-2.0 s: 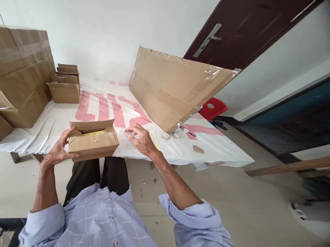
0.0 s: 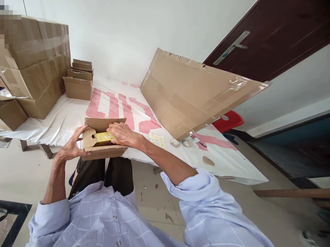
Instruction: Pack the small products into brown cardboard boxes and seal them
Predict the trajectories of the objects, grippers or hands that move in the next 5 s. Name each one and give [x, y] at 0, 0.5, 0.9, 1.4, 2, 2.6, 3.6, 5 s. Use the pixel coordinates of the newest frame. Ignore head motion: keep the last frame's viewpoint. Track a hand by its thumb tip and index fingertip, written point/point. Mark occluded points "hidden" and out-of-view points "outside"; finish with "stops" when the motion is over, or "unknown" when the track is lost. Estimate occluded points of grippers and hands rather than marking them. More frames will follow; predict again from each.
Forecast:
small brown cardboard box: [103, 141] [101, 125] [98, 104] [98, 104] [98, 104] [98, 104] [98, 104] [93, 97]
yellow snack box: [104, 137] [123, 100] [121, 121] [108, 122] [110, 134] [122, 106] [98, 115] [84, 88]
left hand: [90, 153]/[89, 126] [89, 133]/[83, 110] [83, 121]/[75, 107] [97, 125]/[92, 118] [106, 136]/[100, 135] [111, 114]/[105, 104] [89, 120]/[85, 109] [65, 86]/[61, 86]
right hand: [112, 139]/[108, 137] [133, 98]/[130, 89] [128, 111]/[124, 108] [123, 124]/[120, 117] [118, 135]/[115, 132] [146, 112]/[142, 95] [117, 124]/[119, 111] [100, 106]/[101, 109]

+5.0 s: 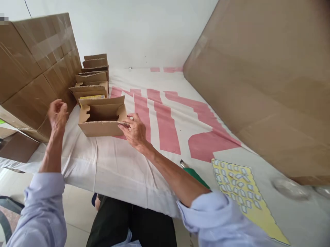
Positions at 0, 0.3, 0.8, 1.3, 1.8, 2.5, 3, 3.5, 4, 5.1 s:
small brown cardboard box: [103, 119] [87, 114] [87, 109] [86, 105] stops
green utility knife: [195, 176] [195, 176] [195, 176] [183, 169] [181, 170] [181, 170] [180, 169] [180, 167] [181, 168] [184, 168]
small taped brown cardboard box: [18, 146] [18, 146] [18, 146] [18, 146] [18, 146] [16, 145] [12, 147] [58, 155] [89, 155] [134, 185]
left hand: [68, 103]/[64, 102] [86, 129]/[84, 132] unknown
right hand: [117, 123]/[119, 125] [102, 118]/[103, 111] [156, 170]/[151, 160] [183, 173]/[183, 166] [183, 177]/[181, 168] [183, 177]/[180, 168] [183, 177]/[180, 168] [183, 175]/[180, 167] [185, 178]/[180, 166] [187, 177]/[183, 167]

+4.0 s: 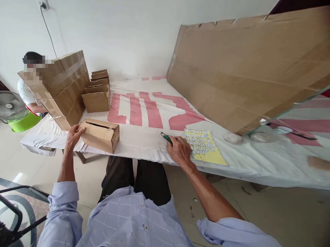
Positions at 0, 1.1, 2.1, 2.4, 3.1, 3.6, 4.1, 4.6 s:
green utility knife: [168, 139] [165, 141] [167, 144] [167, 146] hidden hidden hidden hidden
small taped brown cardboard box: [100, 136] [133, 145] [142, 143] [138, 138] [130, 132] stops
left hand: [84, 127]/[81, 126] [118, 153]/[114, 135] [122, 161]/[115, 136] [124, 157]/[112, 132] [137, 150]/[119, 129] stops
right hand: [169, 142]/[166, 137] [171, 143]/[169, 139] [174, 147]/[171, 143] [173, 146]/[170, 141] [124, 134]/[120, 136] [126, 135]/[124, 139] [127, 136]/[125, 140] [126, 135]/[122, 137]

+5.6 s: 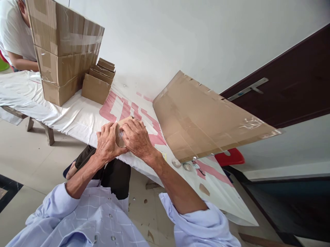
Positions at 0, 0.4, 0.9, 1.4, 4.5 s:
small taped brown cardboard box: [121, 132] [121, 132] [121, 133] [121, 137] [109, 124]
small white sticker: [122, 134] hidden hidden hidden [172, 160]
left hand: [128, 147]/[118, 125] [128, 147]/[118, 125] [127, 148]/[119, 125] [126, 148]/[119, 126] [102, 136]/[94, 126]
right hand: [124, 131]/[118, 131] [123, 131]/[119, 134] [122, 130]/[119, 133] [122, 129]/[118, 131] [168, 162]/[167, 163]

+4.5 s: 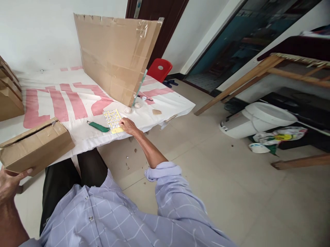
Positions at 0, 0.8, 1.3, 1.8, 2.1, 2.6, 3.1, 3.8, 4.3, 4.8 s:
small taped brown cardboard box: [37, 147] [38, 147] [38, 147] [38, 147] [38, 147] [39, 148] [44, 151] [42, 157] [40, 161] [41, 162]
left hand: [33, 168]/[22, 163] [34, 169]/[21, 164] [33, 168]/[21, 164] [35, 170]/[23, 162] [35, 168]/[23, 163] [36, 170]/[21, 162] [35, 174]/[25, 158] [23, 175]/[16, 156] [23, 180]/[17, 159] [19, 174]/[22, 160]
right hand: [121, 125]/[121, 127] [121, 125]/[119, 126] [121, 126]/[118, 124] [121, 127]/[119, 126] [121, 127]/[120, 127] [123, 124]/[121, 124] [118, 125]/[116, 126] [64, 153]/[63, 139] [63, 155]/[64, 144] [58, 144]/[62, 145]

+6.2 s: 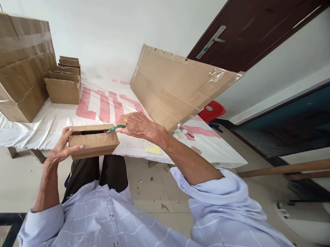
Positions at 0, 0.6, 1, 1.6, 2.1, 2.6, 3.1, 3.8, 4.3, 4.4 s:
green utility knife: [118, 128] [124, 134] [127, 134] stops
small taped brown cardboard box: [93, 141] [94, 142] [94, 139] [95, 140] [95, 139] [95, 140] [93, 137] [95, 134] stops
left hand: [84, 145]/[80, 136] [84, 146]/[80, 130] [83, 142]/[77, 127] [86, 139]/[81, 127] [87, 138]/[82, 127] [87, 141]/[83, 129] [88, 139]/[82, 128] [87, 133]/[86, 121] [88, 136]/[82, 124] [89, 137]/[82, 124]
right hand: [113, 131]/[121, 130] [123, 134]/[123, 134] [115, 124]/[111, 120] [111, 123]/[109, 123] [110, 119]/[115, 124] [108, 117]/[114, 121] [117, 111]/[120, 118] [175, 126]/[172, 128] [165, 132]/[162, 133] [166, 131]/[163, 134]

